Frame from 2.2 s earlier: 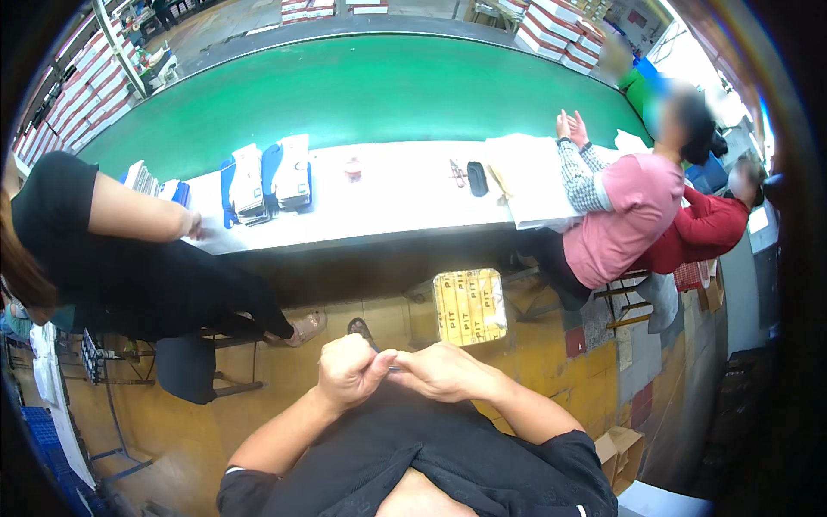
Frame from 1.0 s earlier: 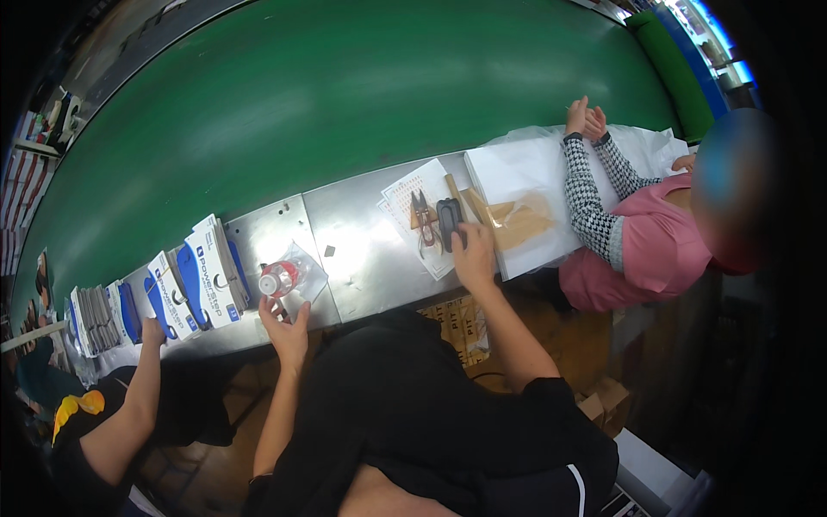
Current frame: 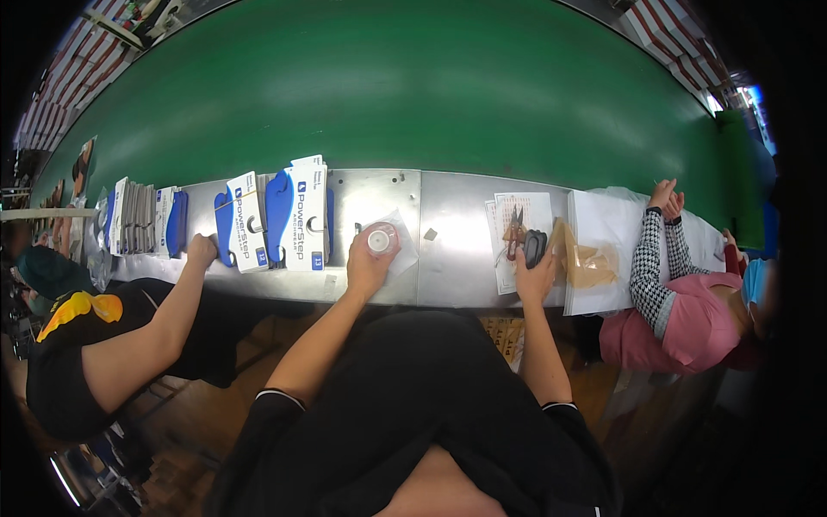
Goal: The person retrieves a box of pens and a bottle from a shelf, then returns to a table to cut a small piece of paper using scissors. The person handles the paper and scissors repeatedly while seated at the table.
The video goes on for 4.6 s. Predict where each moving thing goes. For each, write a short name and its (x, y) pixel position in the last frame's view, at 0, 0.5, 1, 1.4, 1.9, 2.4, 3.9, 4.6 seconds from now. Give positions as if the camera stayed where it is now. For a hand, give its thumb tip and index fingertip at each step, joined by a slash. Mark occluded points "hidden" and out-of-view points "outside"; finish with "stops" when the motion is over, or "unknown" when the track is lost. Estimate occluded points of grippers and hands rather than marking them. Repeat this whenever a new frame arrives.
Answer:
black case: (534, 247) (506, 222) (348, 197) stops
red-handled thread snips: (513, 233) (513, 233) (513, 233) (513, 233) (513, 233) (513, 233) (518, 227) (537, 246)
left hand: (396, 249)/(380, 230) (382, 254)/(359, 228) (359, 284)/(354, 267) (353, 278)/(349, 266) (359, 285)/(354, 277) (410, 285)/(408, 275) (419, 281)/(420, 271) (417, 281)/(419, 270)
right hand: (519, 252)/(552, 248) (486, 228)/(509, 220) (368, 200)/(342, 182) (358, 186)/(346, 157) (471, 252)/(471, 237) (525, 277)/(539, 267) (506, 242)/(519, 236) (532, 261)/(543, 259)

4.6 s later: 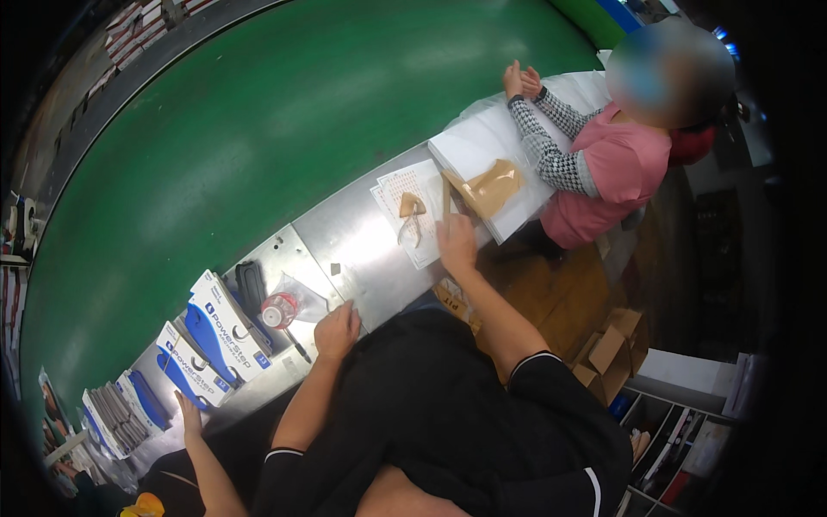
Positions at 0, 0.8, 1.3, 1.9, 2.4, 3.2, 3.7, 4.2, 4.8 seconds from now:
red-handled thread snips: (433, 209) (463, 212) (463, 212) (463, 212) (463, 212) (463, 212) (463, 212) (462, 206) (486, 172)
tan triangular piece: (411, 204) (410, 207) (404, 210) (397, 233) (423, 237) (412, 244) (402, 248) (382, 257) (381, 258)
left hand: (356, 312)/(351, 303) (357, 316)/(352, 307) (359, 318)/(353, 310) (384, 261)/(354, 252) (409, 245)/(406, 233) (403, 253)/(391, 245) (392, 255)/(386, 252) (380, 261)/(370, 259) (381, 260)/(371, 260)
right hand: (437, 224)/(446, 215) (423, 219)/(430, 210) (415, 221)/(421, 211) (399, 227)/(395, 224) (421, 245)/(417, 234) (413, 253)/(410, 243) (432, 233)/(427, 227) (467, 220)/(461, 207) (499, 193)/(490, 158)

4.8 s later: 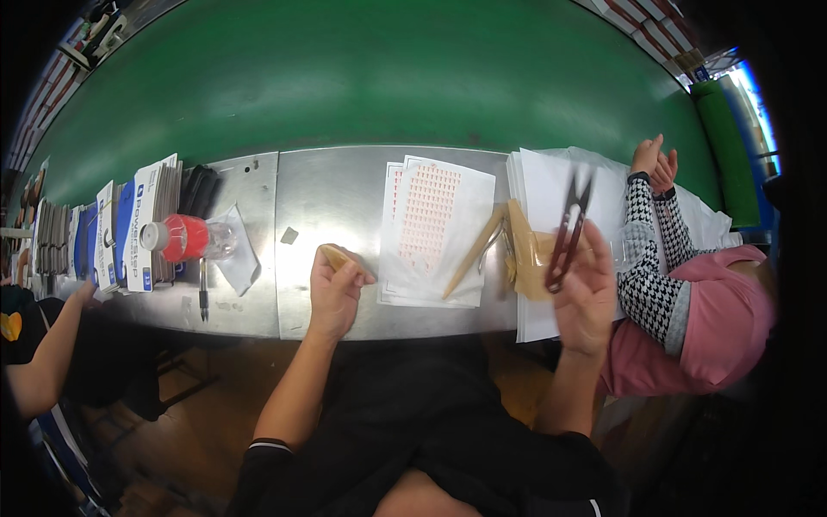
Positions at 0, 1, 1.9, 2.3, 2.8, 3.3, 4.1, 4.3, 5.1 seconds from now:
red-handled thread snips: (567, 233) (385, 275) (403, 265) (388, 276) (390, 278) (389, 280) (386, 284) stops
tan triangular piece: (336, 257) (346, 259) (356, 263) (354, 265) (356, 268) (357, 268) (352, 268) stops
left hand: (353, 263)/(344, 255) (362, 266)/(347, 250) (373, 272)/(357, 256) (373, 278)/(357, 261) (375, 283)/(359, 264) (376, 284)/(360, 263) (365, 278)/(359, 265) stops
right hand: (568, 275)/(584, 216) (376, 284)/(395, 288) (388, 275)/(411, 279) (378, 284)/(402, 291) (380, 285)/(404, 295) (378, 287)/(405, 296) (372, 287)/(396, 296) stops

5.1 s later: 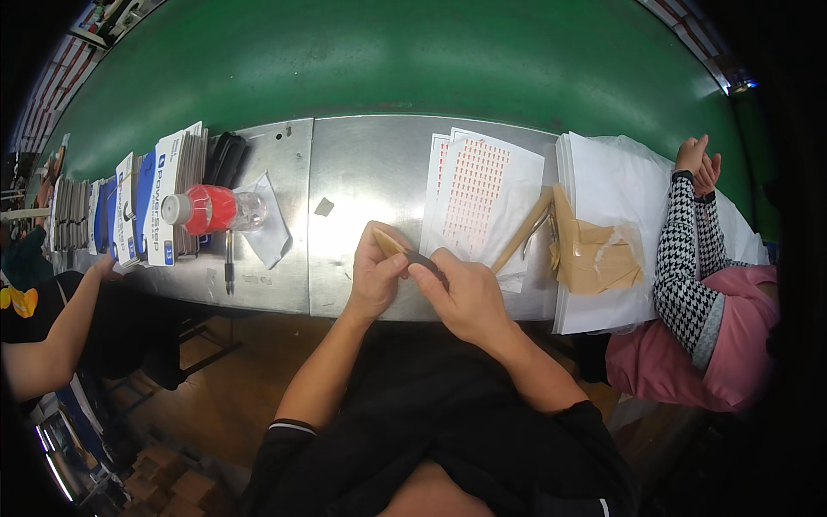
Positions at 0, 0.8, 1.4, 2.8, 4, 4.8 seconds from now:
red-handled thread snips: (425, 264) (429, 265) (427, 263) (427, 262) (429, 263) (413, 243)
tan triangular piece: (389, 243) (389, 243) (391, 245) (392, 246) (393, 247) (347, 228)
left hand: (401, 254)/(392, 242) (403, 255)/(394, 242) (404, 255)/(399, 243) (407, 256)/(399, 242) (409, 257)/(400, 243) (346, 228)/(355, 218)
right hand: (414, 270)/(438, 279) (415, 270)/(439, 279) (415, 272)/(441, 280) (416, 269)/(444, 278) (417, 269)/(442, 281) (414, 241)/(406, 226)

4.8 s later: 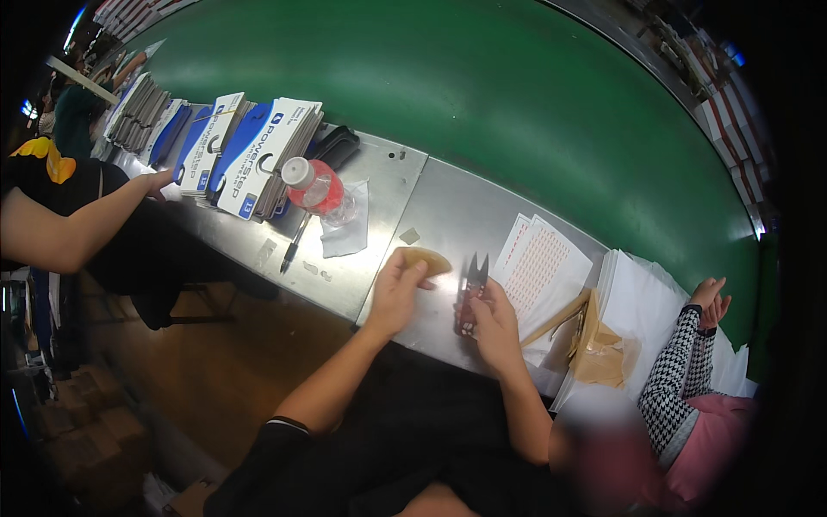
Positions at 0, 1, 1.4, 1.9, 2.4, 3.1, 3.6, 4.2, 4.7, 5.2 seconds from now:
red-handled thread snips: (470, 296) (400, 244) (400, 244) (400, 244) (400, 244) (400, 244) (400, 244) (400, 244) (400, 244) (394, 226)
tan triangular piece: (425, 261) (376, 215) stops
tan tape-wrapped tongs: (558, 318) (560, 291) (565, 295) (635, 242) (636, 244) (660, 269) (642, 293) (629, 313) (453, 235) (362, 211)
white sheets of red stickers: (539, 275) (522, 290) (525, 292) (551, 293) (557, 293) (563, 280) stops
left hand: (420, 261)/(429, 255) (421, 280)/(409, 245) (483, 350)/(491, 307) (506, 346)/(515, 297) (507, 344)/(515, 298) (514, 330)/(521, 287) (515, 331)/(522, 288) (511, 328)/(522, 292) (517, 330)/(525, 292) (518, 326)/(528, 292)
right hand: (472, 295)/(467, 279) (533, 310)/(564, 290) (550, 315)/(574, 288) (612, 256)/(626, 244) (623, 269)/(635, 260) (624, 277)/(653, 266) (624, 318)/(653, 276) (610, 348)/(615, 288) (438, 227)/(440, 208) (400, 235)/(411, 205)

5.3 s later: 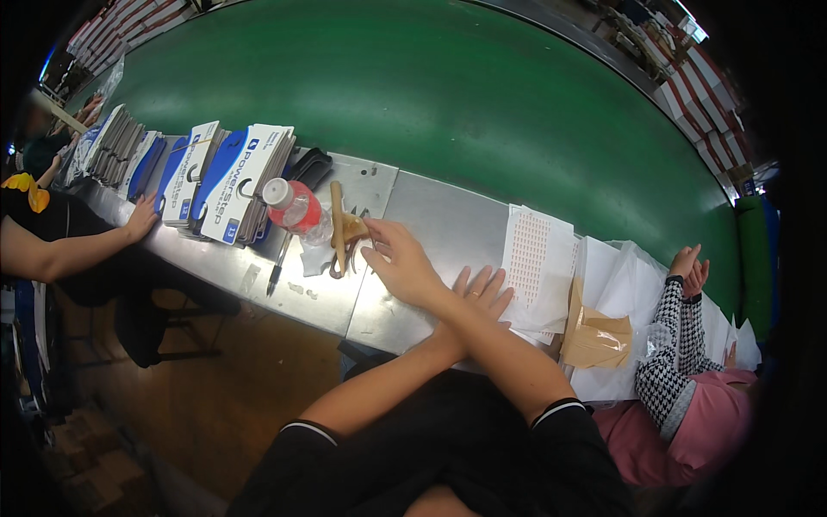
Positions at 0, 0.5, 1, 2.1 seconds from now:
white sheets of red stickers: (539, 269) (539, 269) (539, 269) (554, 290)
clear plastic bag with brown tape: (598, 337) (598, 337) (616, 340) (607, 334)
left hand: (503, 323)/(507, 288) (500, 325)/(505, 290) (500, 327)/(505, 292) (511, 345)/(523, 313)
right hand: (368, 248)/(371, 219) (567, 300)/(588, 268) (574, 304)/(590, 271) (593, 307)/(609, 282)

